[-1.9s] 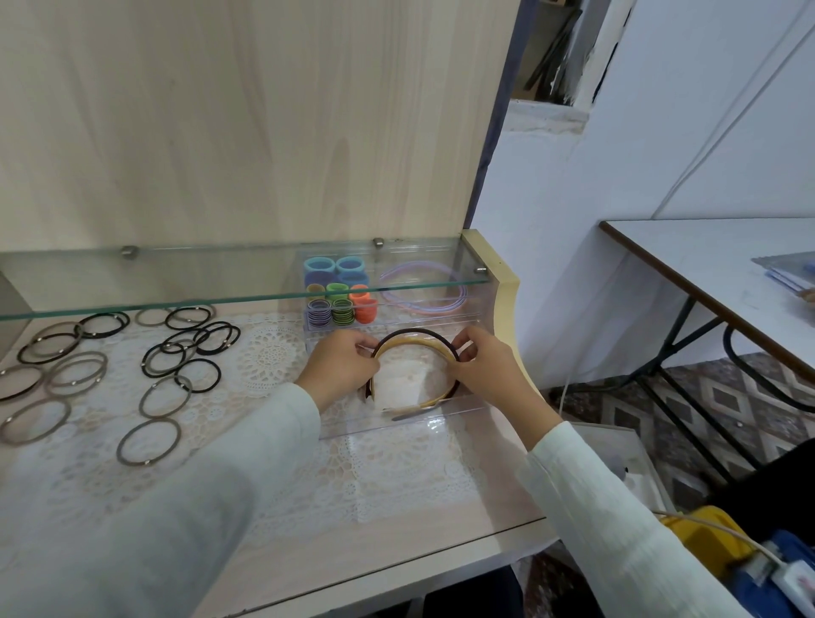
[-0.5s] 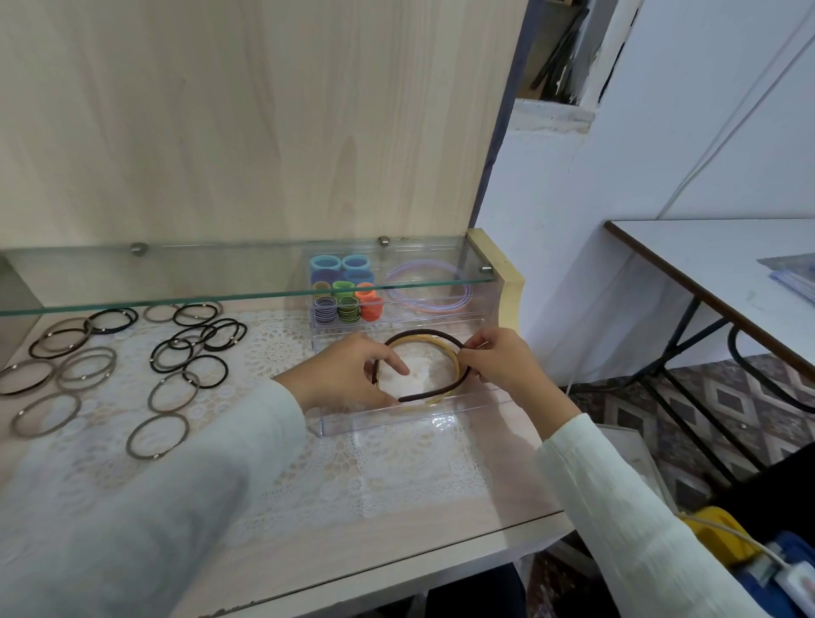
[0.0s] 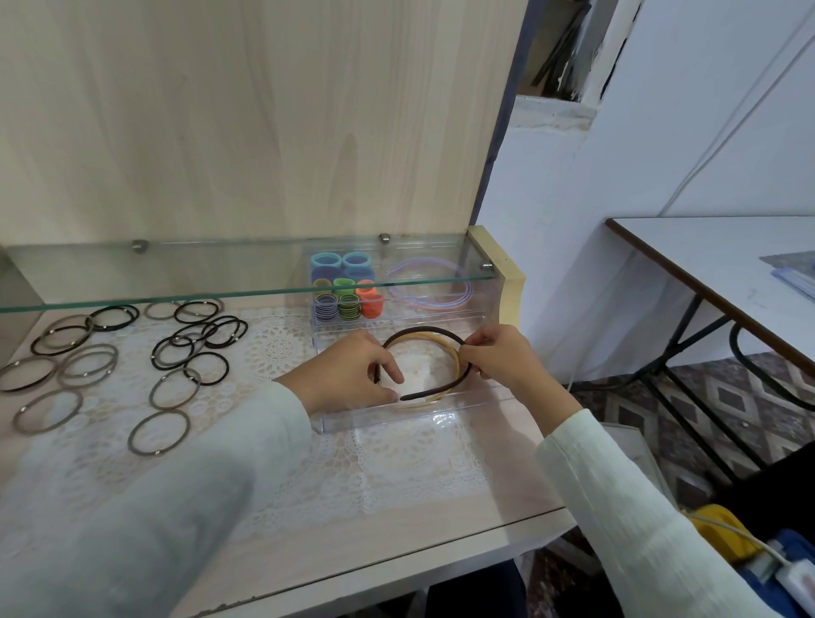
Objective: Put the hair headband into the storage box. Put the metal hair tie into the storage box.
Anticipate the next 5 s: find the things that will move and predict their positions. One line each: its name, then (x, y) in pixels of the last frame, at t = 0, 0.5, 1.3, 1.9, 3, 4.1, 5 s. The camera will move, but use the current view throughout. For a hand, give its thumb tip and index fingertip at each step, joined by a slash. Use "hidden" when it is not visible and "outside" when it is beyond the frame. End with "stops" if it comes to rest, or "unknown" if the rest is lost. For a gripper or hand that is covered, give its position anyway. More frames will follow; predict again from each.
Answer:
dark brown headband: (423, 363) (420, 364) (421, 368) (423, 359) (420, 371) (425, 369) (449, 364)
tan headband: (422, 368) (422, 368) (422, 368) (422, 368) (420, 374) (425, 373) (449, 368)
left hand: (400, 396)/(405, 380) (402, 398)/(405, 367) (393, 389)/(403, 347) (386, 345)/(394, 328) (387, 371)/(393, 343) (393, 369)/(397, 339) (393, 366)/(395, 341)
right hand: (462, 353)/(463, 352) (458, 351)/(460, 348) (461, 357)/(461, 355) (457, 345)/(460, 349) (462, 360)/(452, 347) (468, 358)/(460, 356) (496, 356)/(500, 365)

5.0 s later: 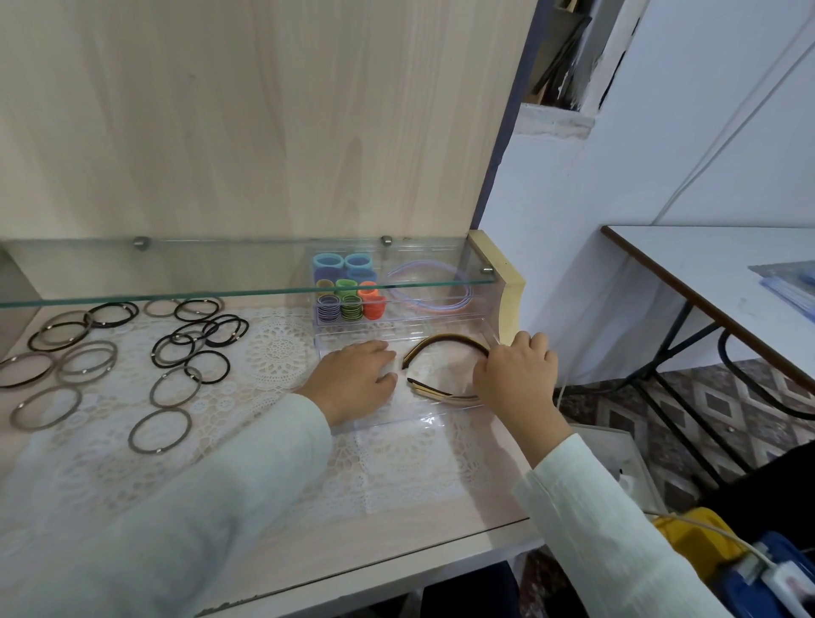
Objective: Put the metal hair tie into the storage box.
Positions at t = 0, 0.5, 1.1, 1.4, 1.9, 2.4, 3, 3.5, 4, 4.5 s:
light brown hair tie with metal bead: (46, 408) (46, 408) (46, 408) (46, 408) (46, 408) (46, 408) (46, 408) (46, 404) (113, 404) (110, 412)
light brown hair tie with metal bead: (176, 386) (176, 386) (176, 386) (176, 386) (176, 386) (176, 386) (224, 374) (225, 369) (231, 368) (220, 372)
left hand: (395, 368)/(396, 343) (395, 374)/(398, 350) (389, 360)/(398, 341) (353, 358)/(362, 338) (197, 395)/(212, 375) (119, 423)/(129, 408) (129, 415)/(135, 398) (94, 424)/(95, 402) (73, 420)/(93, 394) (74, 422)/(72, 409)
right hand: (496, 359)/(499, 368) (415, 363)/(399, 354) (418, 361)/(400, 356) (410, 360)/(393, 352) (317, 357)/(311, 347) (209, 408)/(186, 388) (221, 375)/(231, 376) (217, 388)/(218, 382) stops

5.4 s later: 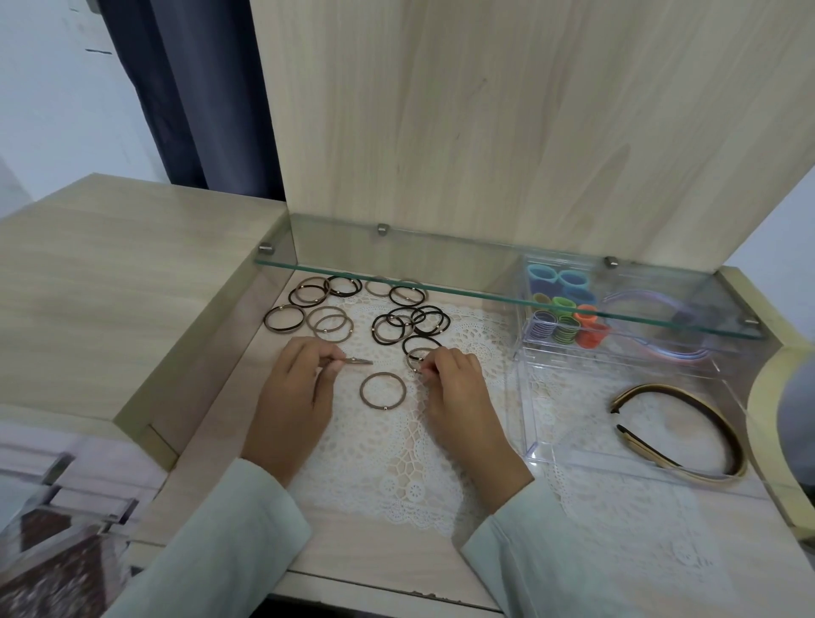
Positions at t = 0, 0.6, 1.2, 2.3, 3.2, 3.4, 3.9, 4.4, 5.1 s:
light brown hair tie with metal bead: (349, 361) (383, 384) stops
light brown hair tie with metal bead: (424, 361) (424, 361) (424, 360) (381, 385) stops
light brown hair tie with metal bead: (332, 327) (332, 327) (332, 327) (332, 327) (340, 336) (346, 340) (378, 369) (381, 381) (381, 384)
left hand: (331, 358)/(335, 357) (367, 394)/(370, 394) (367, 407)/(375, 401) (341, 346)/(331, 333) (334, 349)/(336, 348) (333, 357)/(335, 357) (353, 376)/(362, 379) (359, 388)/(366, 390) (337, 366)/(339, 346)
right hand: (431, 371)/(422, 372) (428, 373)/(423, 372) (427, 369)/(423, 365) (397, 389)/(387, 381) (439, 356)/(428, 363) (439, 356)/(429, 363) (439, 356)/(429, 363) (440, 357)/(430, 364) (423, 347)/(420, 338)

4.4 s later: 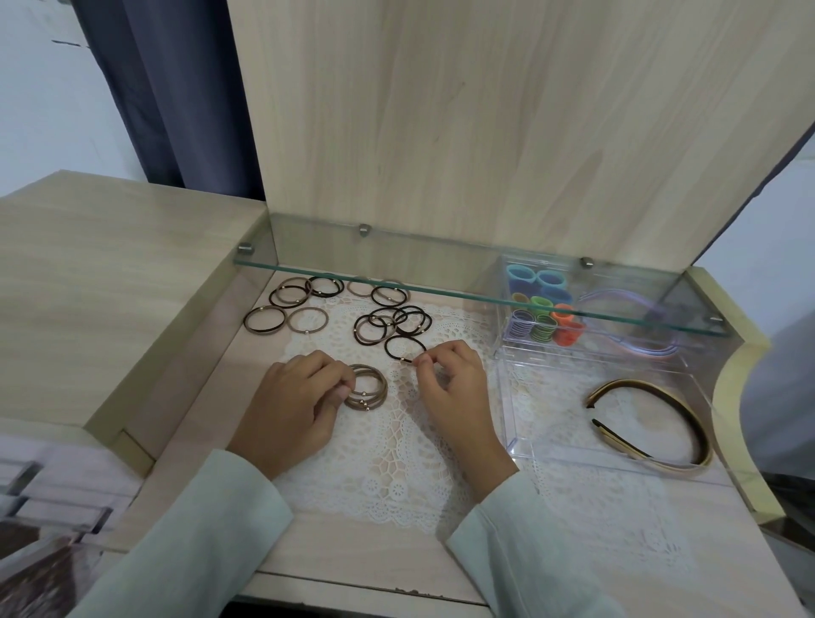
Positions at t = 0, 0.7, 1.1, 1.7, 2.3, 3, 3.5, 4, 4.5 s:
light brown hair tie with metal bead: (364, 389) (364, 389) (364, 389) (364, 389) (364, 389) (364, 389) (370, 395) (417, 343) (431, 339)
light brown hair tie with metal bead: (364, 386) (364, 386) (364, 386) (364, 386) (364, 386) (364, 386) (370, 394) (417, 343) (431, 339)
light brown hair tie with metal bead: (364, 391) (364, 391) (364, 391) (364, 391) (364, 391) (364, 391) (370, 396) (417, 343) (430, 339)
light brown hair tie with metal bead: (363, 381) (364, 384) (364, 384) (364, 384) (364, 384) (364, 384) (370, 392) (417, 343) (432, 339)
light brown hair tie with metal bead: hidden (384, 319) (385, 319) (400, 326) (365, 373) (361, 383) (369, 392) (418, 344) (433, 339)
left hand: (341, 388)/(348, 390) (319, 367)/(321, 346) (323, 366)/(317, 330) (324, 361)/(318, 331) (326, 360)/(320, 333) (322, 359)/(320, 331) (315, 352)/(320, 327) (331, 351)/(341, 334) (404, 346)/(426, 346)
right hand: (422, 356)/(412, 363) (405, 347)/(402, 337) (393, 338)/(390, 330) (406, 330)/(400, 327) (377, 351)/(368, 356) (396, 401)/(369, 385) (380, 410)/(381, 401) (422, 360)/(421, 365) (434, 354)/(431, 353)

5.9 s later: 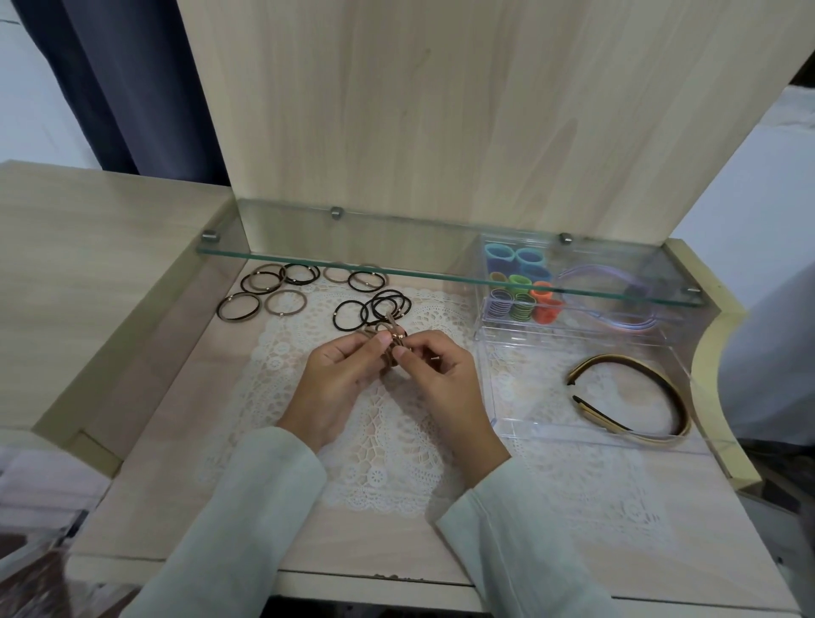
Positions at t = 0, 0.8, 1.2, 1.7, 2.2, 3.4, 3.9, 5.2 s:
light brown hair tie with metal bead: (391, 339) (391, 337) (390, 336) (380, 347) (378, 351) (373, 355) (371, 355) (354, 356)
light brown hair tie with metal bead: (391, 339) (415, 318) (390, 336) (381, 346) (379, 350) (376, 354) (374, 354) (357, 356)
light brown hair tie with metal bead: (391, 339) (389, 337) (388, 336) (379, 348) (376, 351) (372, 355) (370, 355) (353, 356)
light brown hair tie with metal bead: (392, 339) (418, 317) (393, 336) (383, 346) (382, 348) (378, 353) (376, 354) (360, 354)
light brown hair tie with metal bead: (393, 339) (423, 316) (394, 336) (385, 344) (383, 348) (381, 351) (379, 353) (363, 354)
left hand: (386, 338)/(397, 341) (383, 342)/(399, 337) (376, 337)/(394, 332) (366, 329)/(397, 335) (370, 333)/(395, 333) (369, 333)/(392, 331) (366, 331)/(390, 328) (329, 314)/(393, 328)
right hand: (396, 350)/(394, 350) (411, 339)/(410, 336) (396, 348)/(396, 343) (387, 356)/(387, 348) (385, 357)/(386, 347) (395, 350)/(393, 340) (386, 357)/(382, 346) (366, 377)/(356, 364)

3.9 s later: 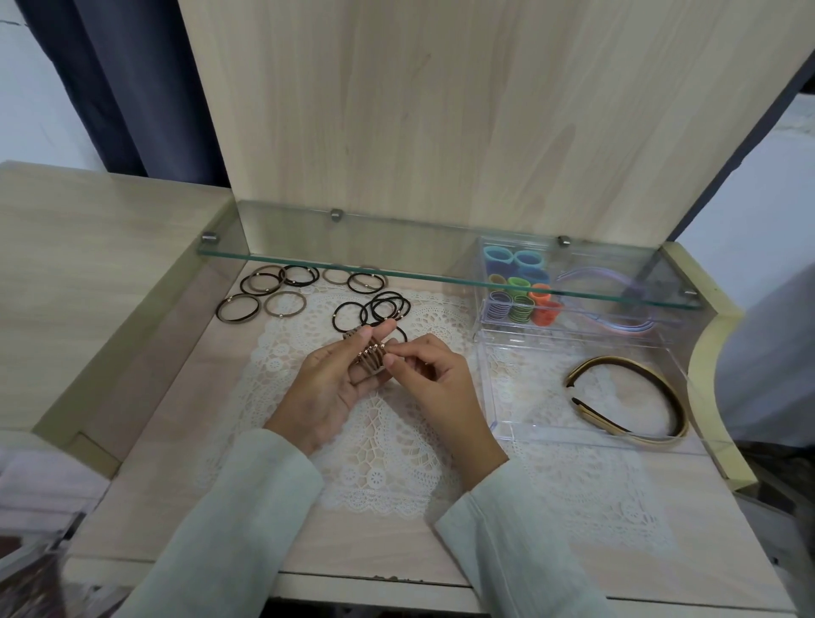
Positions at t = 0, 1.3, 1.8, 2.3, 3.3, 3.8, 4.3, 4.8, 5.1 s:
light brown hair tie with metal bead: (371, 357) (354, 357) (344, 365) (407, 347) (527, 375) (510, 395) (506, 402) stops
light brown hair tie with metal bead: (373, 356) (357, 357) (347, 365) (407, 347) (527, 374) (510, 393) (506, 401) stops
light brown hair tie with metal bead: (369, 357) (353, 357) (342, 365) (407, 348) (527, 377) (509, 396) (505, 404) stops
light brown hair tie with metal bead: (376, 356) (359, 356) (349, 363) (408, 345) (527, 372) (510, 392) (506, 399) stops
light brown hair tie with metal bead: (378, 354) (362, 356) (352, 363) (410, 344) (527, 371) (510, 391) (506, 398) stops
left hand: (365, 332)/(390, 329) (328, 316)/(393, 330) (319, 316)/(383, 350) (400, 335)/(396, 355) (519, 362)/(500, 367) (503, 390)/(504, 381) (503, 384)/(510, 382) (494, 365)/(502, 380) (492, 364)/(500, 377)
right hand: (385, 359)/(382, 347) (366, 378)/(356, 366) (353, 393)/(346, 378) (419, 373)/(418, 354) (553, 400)/(537, 384) (533, 408)/(513, 407) (534, 409)/(512, 413) (553, 409)/(515, 415) (551, 373)/(527, 371)

